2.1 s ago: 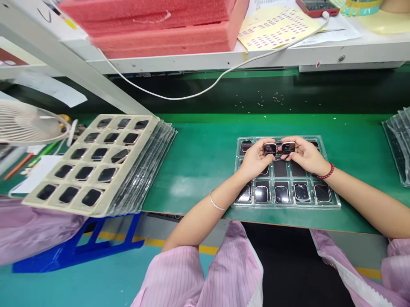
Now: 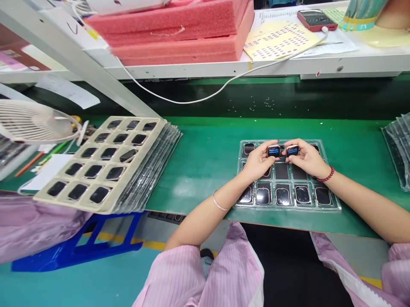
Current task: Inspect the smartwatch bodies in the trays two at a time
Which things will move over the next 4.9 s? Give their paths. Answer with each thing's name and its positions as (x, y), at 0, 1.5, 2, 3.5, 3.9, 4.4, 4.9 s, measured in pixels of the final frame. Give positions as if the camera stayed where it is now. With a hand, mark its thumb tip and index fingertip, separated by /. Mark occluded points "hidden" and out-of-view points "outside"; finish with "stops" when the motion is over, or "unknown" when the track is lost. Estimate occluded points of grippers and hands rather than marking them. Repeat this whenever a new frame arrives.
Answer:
square black-screen smartwatch body: (274, 151) (274, 153) (272, 157) hidden (248, 145) (264, 144) (262, 149)
square black-screen smartwatch body: (292, 151) (292, 153) (291, 156) (291, 154) (285, 265) hidden (285, 147)
right hand: (287, 160)/(285, 148) (287, 160)/(284, 150) (287, 158)/(284, 151) (292, 150)/(284, 147) (312, 291)/(266, 233) unknown

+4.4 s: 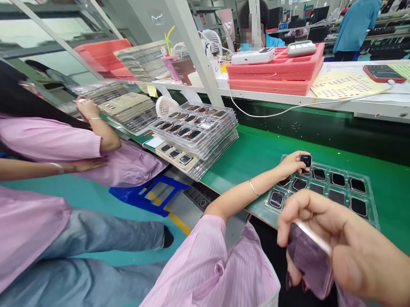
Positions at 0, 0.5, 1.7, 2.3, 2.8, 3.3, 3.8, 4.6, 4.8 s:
square black-screen smartwatch body: (306, 161) (303, 164) (304, 163) (306, 169) (305, 168) (309, 166) (309, 168) stops
square black-screen smartwatch body: (310, 258) (326, 169) (372, 183) (326, 172) (324, 172) (323, 169) (325, 171) (320, 172) (319, 171)
left hand: (307, 167)/(310, 156) (305, 171)/(310, 160) (307, 178)/(314, 156) (309, 175)/(312, 166) (307, 176)/(312, 166) (310, 168)/(313, 158) (313, 170)/(312, 160) (314, 173)/(312, 162) (315, 174)/(312, 163)
right hand: (329, 258)/(285, 219) (323, 173)/(319, 162) (350, 188)/(341, 162) (323, 177)/(318, 165) (323, 180)/(316, 167) (324, 173)/(319, 159) (323, 174)/(318, 162) (322, 176)/(317, 166) (321, 177)/(315, 167)

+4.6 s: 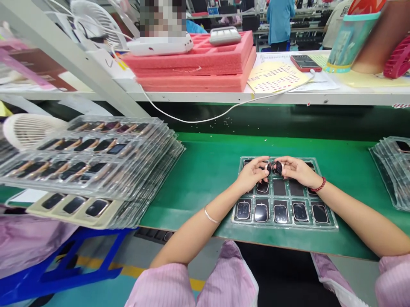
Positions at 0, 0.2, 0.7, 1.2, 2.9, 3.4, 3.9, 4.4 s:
square black-screen smartwatch body: (268, 168) (268, 167) (271, 168) (268, 168) (280, 185) stops
square black-screen smartwatch body: (277, 167) (277, 167) (278, 169) (277, 169) (297, 187) stops
square black-screen smartwatch body: hidden hidden hidden hidden (313, 187) (313, 187) (313, 187) (314, 176)
left hand: (271, 171)/(269, 159) (272, 172)/(269, 160) (273, 172)/(269, 162) (271, 171)/(268, 162) (274, 178)/(277, 174) (273, 178)/(277, 174) (260, 185)/(265, 187) (245, 214)/(241, 207)

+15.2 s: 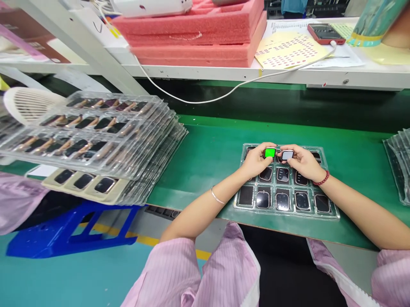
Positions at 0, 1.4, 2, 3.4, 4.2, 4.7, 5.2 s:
left hand: (272, 159)/(276, 148) (272, 158)/(276, 148) (274, 151)/(277, 153) (272, 160)/(276, 150) (272, 158)/(277, 144) (268, 160)/(276, 142) (272, 160)/(275, 144)
right hand: (286, 160)/(279, 150) (286, 159)/(278, 151) (284, 159)/(281, 158) (284, 158)/(280, 157) (284, 162)/(280, 152) stops

